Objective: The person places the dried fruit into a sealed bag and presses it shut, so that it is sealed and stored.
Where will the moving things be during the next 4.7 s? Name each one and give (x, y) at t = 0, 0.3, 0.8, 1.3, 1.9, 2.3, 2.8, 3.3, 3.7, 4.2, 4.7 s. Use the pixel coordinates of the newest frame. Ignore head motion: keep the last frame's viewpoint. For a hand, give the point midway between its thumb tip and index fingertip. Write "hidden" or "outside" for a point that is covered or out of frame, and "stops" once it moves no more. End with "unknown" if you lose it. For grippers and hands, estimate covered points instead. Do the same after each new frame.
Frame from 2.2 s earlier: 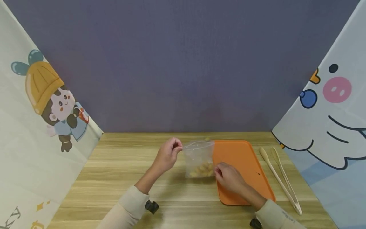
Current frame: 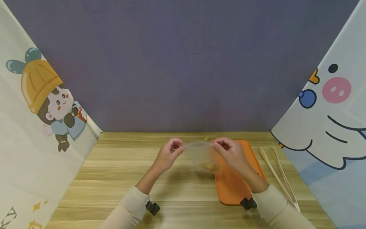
clear zip bag with dried fruit: (202, 158) (202, 154) (203, 150) (206, 149) (206, 155) (204, 156) (202, 158) (201, 159) stops
left hand: (185, 148) (191, 162) (194, 167) (194, 163) (190, 143) (190, 144) (190, 146) (189, 148) (189, 149) stops
right hand: (215, 145) (217, 142) (224, 135) (225, 136) (221, 141) (221, 142) (221, 148) (220, 150) (220, 150) (219, 151) (215, 153)

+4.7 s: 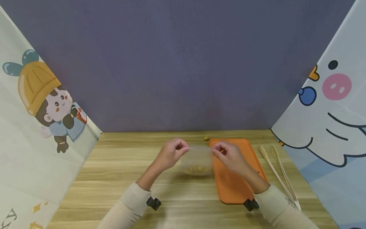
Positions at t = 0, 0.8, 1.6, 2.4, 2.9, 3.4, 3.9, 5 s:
left hand: (190, 151) (193, 153) (195, 155) (197, 155) (200, 156) (202, 156) (202, 157) (195, 154)
right hand: (214, 152) (215, 152) (211, 155) (208, 155) stops

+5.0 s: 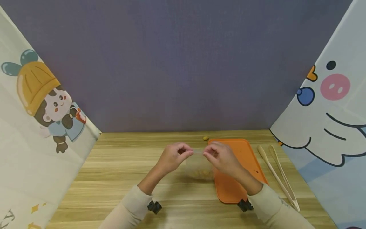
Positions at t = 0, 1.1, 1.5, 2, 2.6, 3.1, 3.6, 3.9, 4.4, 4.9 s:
clear zip bag with dried fruit: (200, 165) (197, 162) (196, 163) (195, 163) (193, 165) (191, 162) (189, 159) (190, 160) (195, 163) (197, 183)
left hand: (195, 154) (192, 151) (194, 151) (195, 153) (194, 152) (189, 148) (184, 145) (183, 146) (184, 152) (183, 170)
right hand: (205, 156) (203, 153) (197, 151) (196, 152) (196, 154) (204, 154) (211, 152) (215, 153) (219, 156) (218, 170)

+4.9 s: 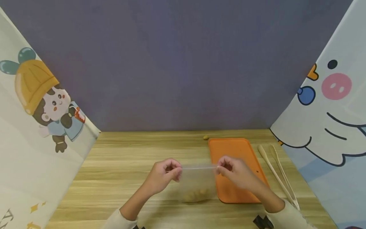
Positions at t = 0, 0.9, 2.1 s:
clear zip bag with dried fruit: (197, 184) (193, 176) hidden
left hand: (183, 171) (181, 157) unknown
right hand: (218, 170) (208, 157) unknown

